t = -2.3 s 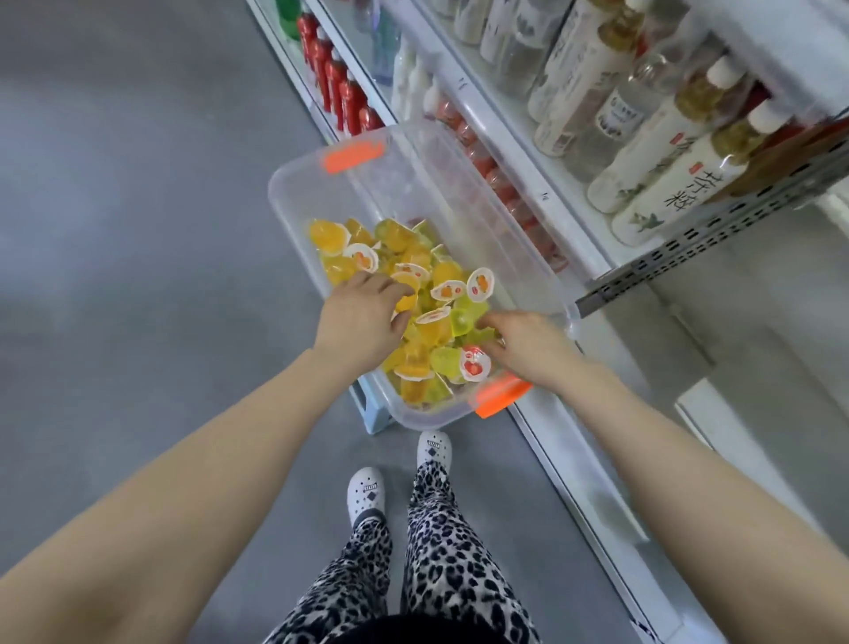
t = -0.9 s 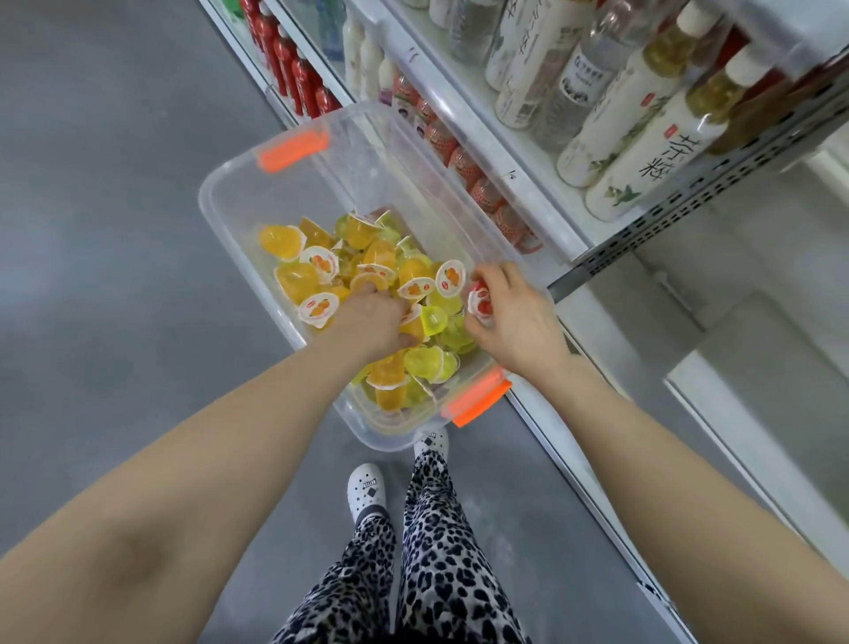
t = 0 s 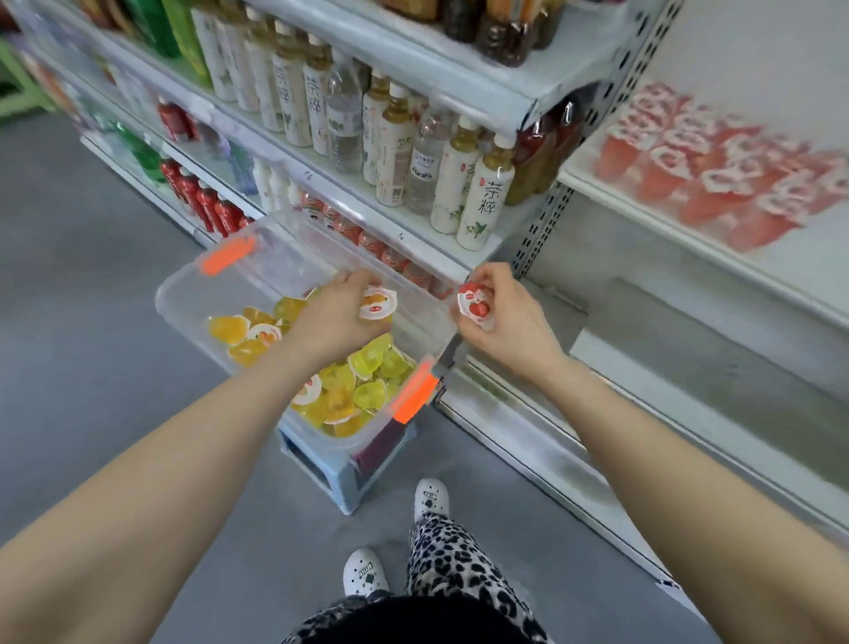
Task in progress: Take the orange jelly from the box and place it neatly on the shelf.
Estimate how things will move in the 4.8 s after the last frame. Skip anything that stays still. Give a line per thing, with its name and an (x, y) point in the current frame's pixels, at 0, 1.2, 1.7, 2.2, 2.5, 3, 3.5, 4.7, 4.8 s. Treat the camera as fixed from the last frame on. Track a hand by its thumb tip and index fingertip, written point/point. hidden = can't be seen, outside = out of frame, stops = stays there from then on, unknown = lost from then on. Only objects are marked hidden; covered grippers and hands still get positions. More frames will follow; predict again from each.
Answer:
red jelly cup: (474, 303) outside outside stops
orange jelly cup: (377, 304) (774, 199) (821, 205) (815, 244) (816, 240) (813, 244) stops
left hand: (389, 326)/(378, 285) (835, 221)/(822, 180) outside outside/(848, 225) outside/(844, 218) (706, 189)/(700, 151) (378, 274)/(373, 241) (292, 331)/(284, 308) (315, 319)/(298, 297)
right hand: (456, 312)/(475, 284) (847, 231)/outside outside outside outside (820, 182)/(828, 150) (493, 294)/(499, 262) (360, 346)/(350, 315) (376, 347)/(362, 315)

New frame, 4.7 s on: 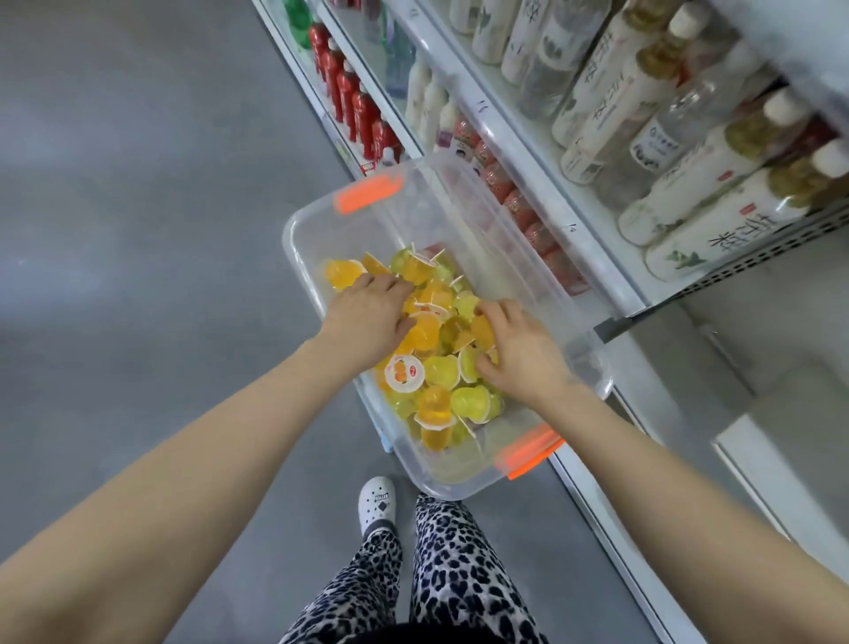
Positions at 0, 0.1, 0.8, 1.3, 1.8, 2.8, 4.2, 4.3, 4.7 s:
orange jelly cup: (483, 332) (495, 338) (524, 345) (700, 394) outside outside outside stops
orange jelly cup: hidden hidden (444, 293) (552, 323) outside outside outside outside outside
left hand: (414, 319)/(411, 284) (441, 308)/(428, 272) (444, 318)/(444, 270) (555, 355)/(563, 302) outside outside outside outside outside
right hand: (481, 359)/(481, 316) (500, 367)/(497, 324) (513, 365)/(519, 324) (669, 405)/(704, 375) outside outside outside outside outside

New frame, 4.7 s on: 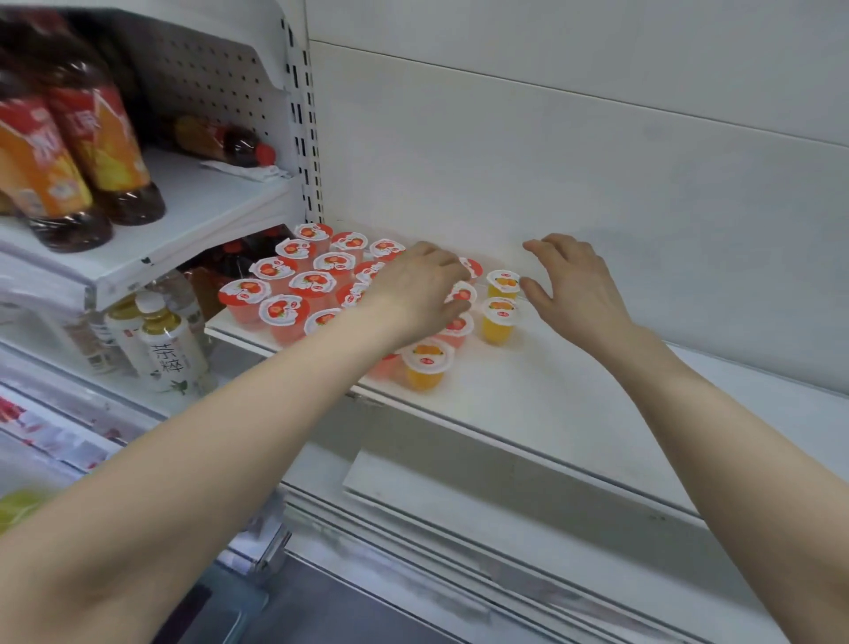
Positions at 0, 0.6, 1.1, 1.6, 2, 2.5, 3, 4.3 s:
orange jelly cup: hidden hidden hidden hidden hidden (13, 547) outside (498, 365)
orange jelly cup: hidden hidden hidden hidden hidden hidden outside (362, 362)
left hand: (468, 297)/(469, 269) (59, 394)/(68, 356) outside outside outside outside outside (381, 393)/(370, 341)
right hand: (527, 282)/(534, 249) (248, 364)/(254, 322) (39, 576)/(22, 532) (49, 544)/(38, 541) (33, 562)/(6, 537) (29, 569)/(23, 530) outside (485, 374)/(500, 349)

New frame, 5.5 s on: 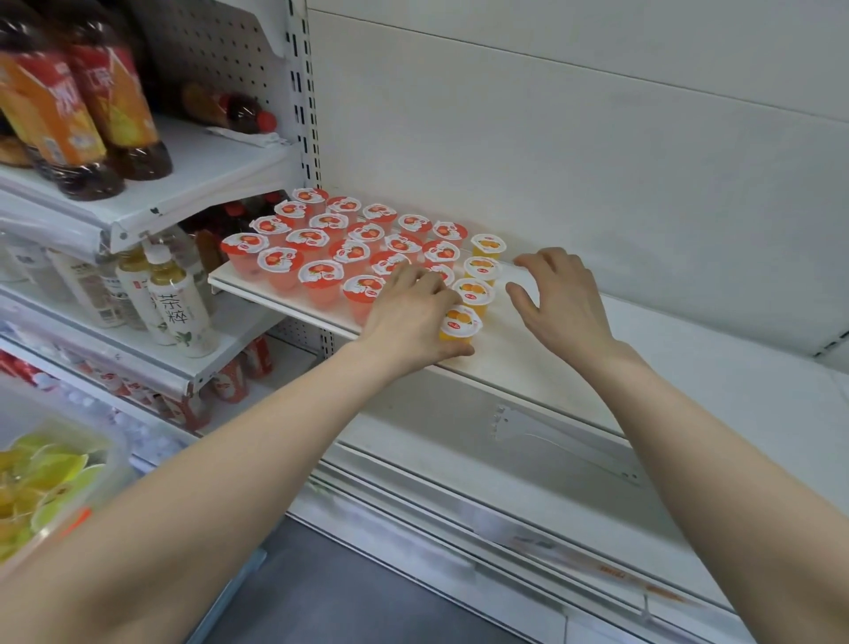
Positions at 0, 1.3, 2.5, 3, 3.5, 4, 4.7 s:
orange jelly cup: hidden hidden outside (15, 478) (17, 474) outside (244, 373)
orange jelly cup: hidden hidden hidden hidden outside outside (165, 346)
left hand: (470, 352)/(449, 306) outside outside outside outside outside (181, 369)/(160, 335)
right hand: (516, 287)/(523, 266) outside/(18, 451) outside (37, 503)/(29, 480) (40, 495)/(31, 471) (14, 467)/(16, 421) (277, 376)/(299, 355)

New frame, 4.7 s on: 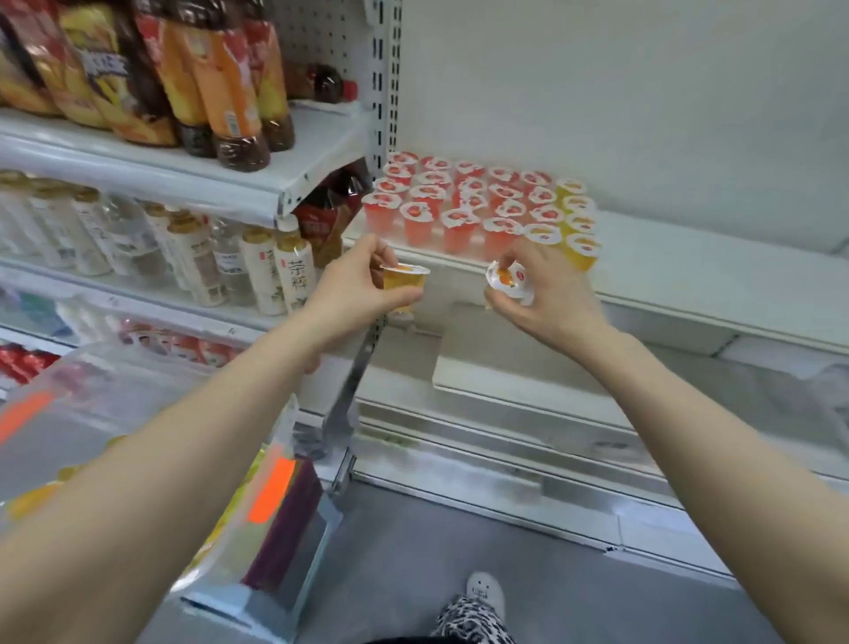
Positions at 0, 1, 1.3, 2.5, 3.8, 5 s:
orange jelly cup: (507, 279) (624, 205) (615, 196) stops
orange jelly cup: (403, 276) (597, 159) (596, 158) (638, 207) hidden hidden
left hand: (423, 293)/(394, 269) (602, 171)/(584, 147) (600, 172)/(583, 147) (632, 220)/(620, 201) (148, 425)/(135, 401) (87, 492)/(68, 488)
right hand: (491, 293)/(503, 274) (617, 209)/(621, 199) (608, 198)/(612, 192) (655, 195)/(653, 179) (288, 374)/(282, 350) (206, 443)/(188, 421)

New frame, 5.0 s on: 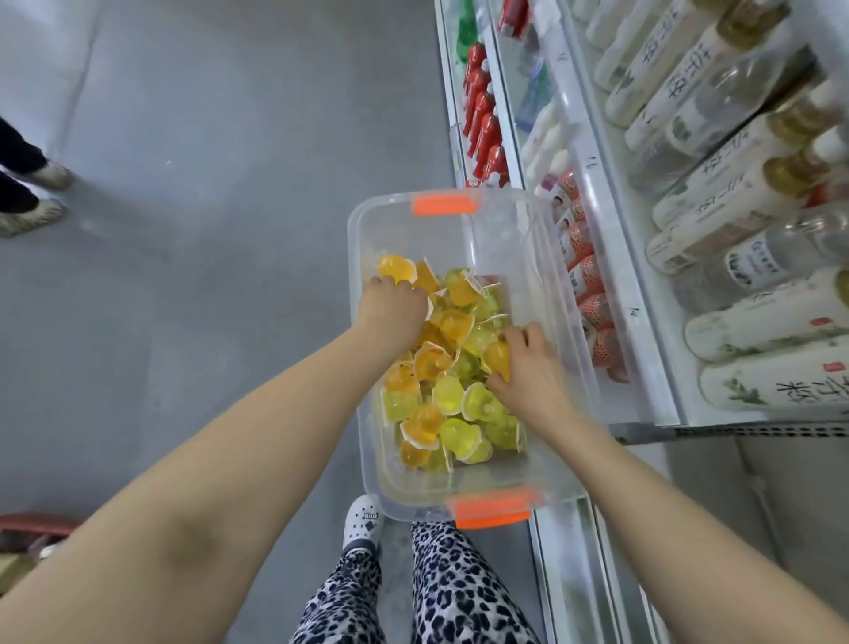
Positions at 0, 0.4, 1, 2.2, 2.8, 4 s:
orange jelly cup: (497, 357) (506, 366) (640, 463) hidden hidden hidden
left hand: (412, 313)/(409, 292) (405, 314)/(411, 295) (509, 403)/(503, 358) unknown
right hand: (495, 378)/(507, 342) (504, 382)/(514, 351) (611, 464)/(643, 424) unknown

